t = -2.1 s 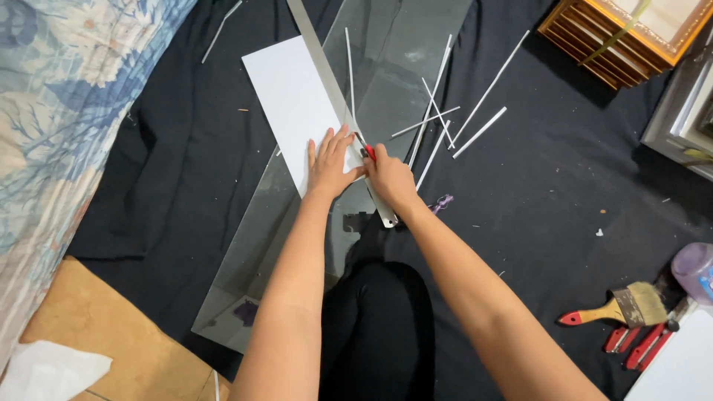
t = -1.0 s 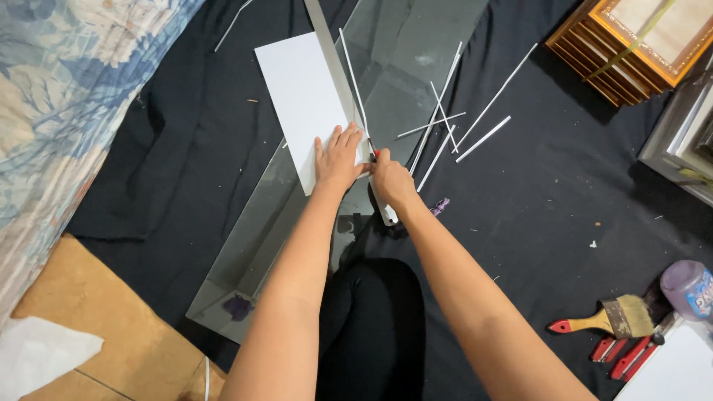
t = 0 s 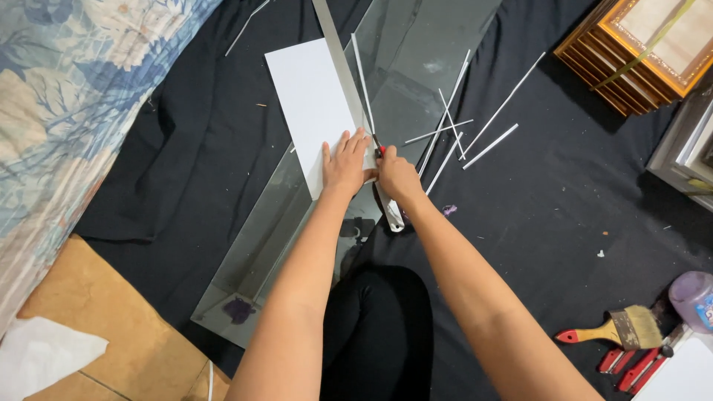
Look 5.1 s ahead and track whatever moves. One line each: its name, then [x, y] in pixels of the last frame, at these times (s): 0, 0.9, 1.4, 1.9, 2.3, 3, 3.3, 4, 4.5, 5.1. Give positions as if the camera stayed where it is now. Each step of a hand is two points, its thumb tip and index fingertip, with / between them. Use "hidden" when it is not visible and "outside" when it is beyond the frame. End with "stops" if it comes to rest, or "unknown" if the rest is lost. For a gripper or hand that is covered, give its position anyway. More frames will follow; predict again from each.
white rectangular board: [319, 114] [320, 115] [318, 115] [318, 114] [319, 115] [320, 113] [319, 115] [319, 116] [302, 160] [305, 176]
long metal ruler: [349, 97] [351, 97] [349, 96] [350, 96] [350, 97] [351, 96] [352, 99] [353, 100] [376, 92] [384, 107]
red utility knife: [381, 151] [392, 188] [380, 149] [385, 165] [392, 189] [403, 207] [403, 160] [399, 191] [430, 204] [423, 221]
left hand: [370, 171]/[368, 139] [376, 173]/[367, 140] [366, 172]/[368, 140] [375, 172]/[367, 140] [376, 173]/[366, 140] [376, 172]/[366, 139] [375, 172]/[365, 139] [327, 155]/[338, 134] [361, 181]/[335, 160] [359, 185]/[341, 159]
right hand: [378, 161]/[388, 164] [393, 198]/[397, 200] [376, 158]/[387, 162] [383, 174]/[392, 177] [389, 200]/[396, 202] [400, 216]/[409, 215] [386, 177]/[405, 171] [393, 214]/[405, 201] [412, 218]/[420, 217] [405, 231]/[414, 227]

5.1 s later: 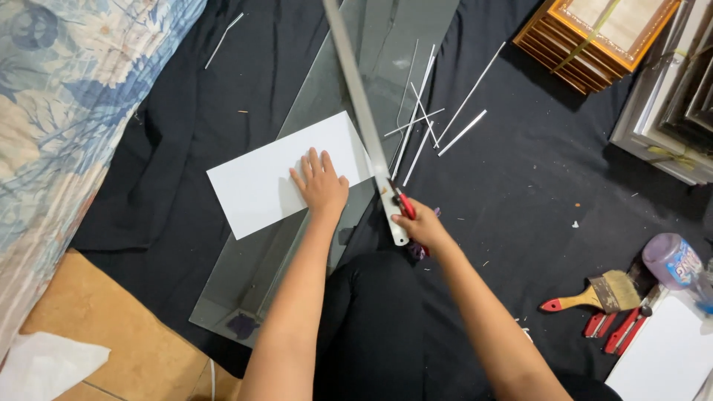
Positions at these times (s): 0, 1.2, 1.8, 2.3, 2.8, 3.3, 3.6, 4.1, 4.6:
long metal ruler: [360, 102] [337, 121] stops
red utility knife: [407, 207] [381, 217] stops
left hand: [342, 179]/[324, 155] [359, 167]/[347, 137] stops
right hand: [390, 219]/[398, 214] [381, 230]/[374, 201] [380, 224]/[384, 196] stops

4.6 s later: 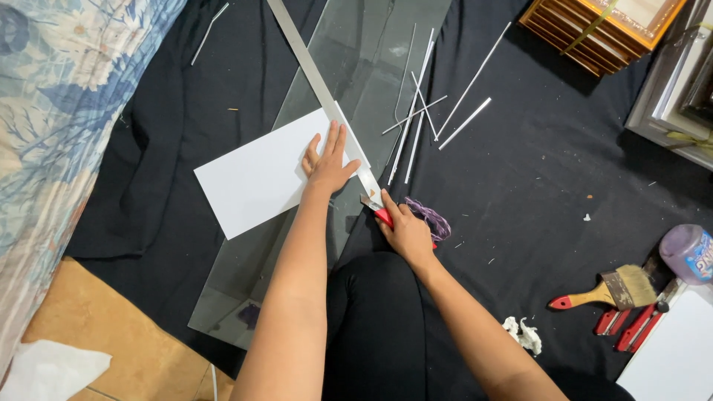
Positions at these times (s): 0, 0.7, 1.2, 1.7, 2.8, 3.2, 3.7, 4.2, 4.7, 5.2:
red utility knife: [382, 215] [382, 215] [382, 215] [383, 215] [383, 215] [384, 215] [383, 215] [379, 137] [346, 114] [343, 117]
left hand: [356, 161]/[342, 128] [356, 162]/[342, 129] [356, 162]/[342, 129] [356, 162]/[341, 128] [357, 161]/[342, 127] [355, 163]/[341, 121] [354, 162]/[338, 120] [354, 162]/[337, 119] [349, 161]/[337, 121] [335, 148]/[338, 118]
right hand: [379, 223]/[383, 193] [379, 223]/[382, 193] [378, 223]/[383, 192] [379, 224]/[382, 193] [380, 223]/[383, 193] [380, 224]/[382, 193] [380, 223]/[383, 193] [374, 144]/[382, 145] [344, 118]/[354, 124] [341, 123]/[352, 126]

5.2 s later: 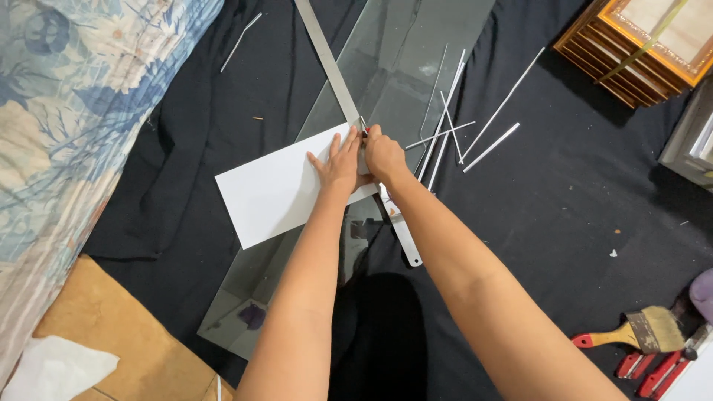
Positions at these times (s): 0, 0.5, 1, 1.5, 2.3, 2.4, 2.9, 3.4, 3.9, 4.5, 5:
red utility knife: [367, 134] [377, 150] [367, 130] [379, 159] [370, 135] [372, 141] [381, 164] [381, 134] [371, 133] [387, 170] [370, 127]
left hand: [358, 165]/[363, 135] [368, 178]/[362, 136] [371, 178]/[361, 134] [365, 179]/[361, 136] [359, 177]/[362, 137] [353, 176]/[362, 136] [368, 179]/[361, 135] [362, 177]/[362, 134] [357, 170]/[361, 134] [374, 179]/[361, 136] [369, 178]/[361, 137]
right hand: [364, 139]/[374, 143] [372, 159]/[383, 162] [364, 134]/[375, 138] [377, 168]/[386, 171] [366, 141]/[377, 143] [370, 149]/[379, 151] [378, 173]/[388, 177] [376, 141]/[389, 147] [367, 139]/[379, 143] [383, 178]/[393, 183] [367, 132]/[379, 137]

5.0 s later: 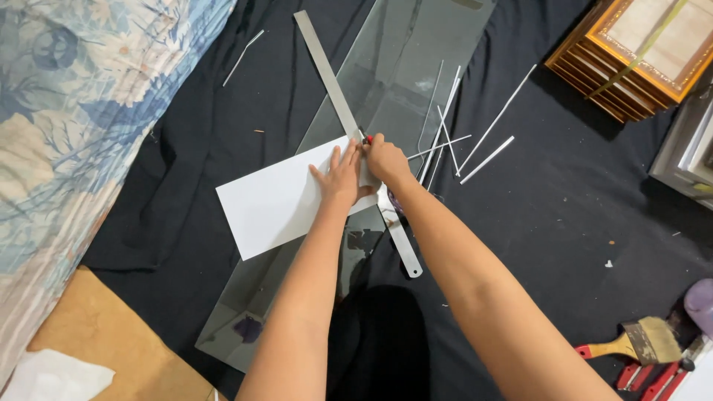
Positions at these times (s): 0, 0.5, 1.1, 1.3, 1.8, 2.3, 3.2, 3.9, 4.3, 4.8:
red utility knife: [369, 140] [377, 166] [383, 183] [385, 165] [368, 140] [377, 170] [383, 184] [372, 142] [368, 148] [379, 177]
right hand: [365, 145]/[377, 150] [372, 178]/[384, 178] [381, 192]/[390, 197] [380, 170]/[392, 175] [370, 145]/[377, 151] [376, 182]/[385, 180] [383, 192]/[389, 195] [368, 150]/[380, 154] [368, 154]/[378, 157] [379, 184]/[387, 187]

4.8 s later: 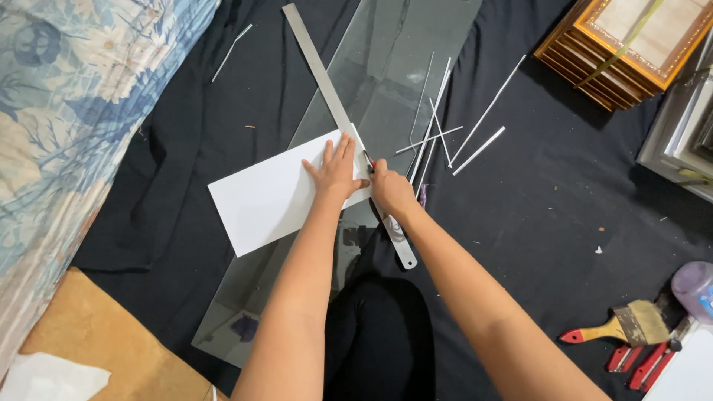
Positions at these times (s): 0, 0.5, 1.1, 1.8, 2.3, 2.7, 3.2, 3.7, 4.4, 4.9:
red utility knife: [372, 168] [381, 178] [361, 133] [377, 172] [380, 179] [380, 183] [382, 172] [365, 145] [381, 181] [385, 191]
left hand: [364, 184]/[352, 141] [365, 183]/[352, 141] [362, 182]/[352, 142] [363, 184]/[351, 142] [366, 183]/[351, 141] [366, 184]/[351, 141] [364, 185]/[351, 142] [344, 185]/[350, 140] [365, 184]/[351, 142] [365, 183]/[350, 143]
right hand: [372, 176]/[380, 179] [378, 188]/[387, 191] [359, 140]/[370, 143] [374, 182]/[385, 186] [378, 191]/[388, 193] [379, 194]/[389, 196] [376, 181]/[388, 187] [363, 152]/[374, 157] [379, 192]/[388, 195] [384, 201]/[393, 203]

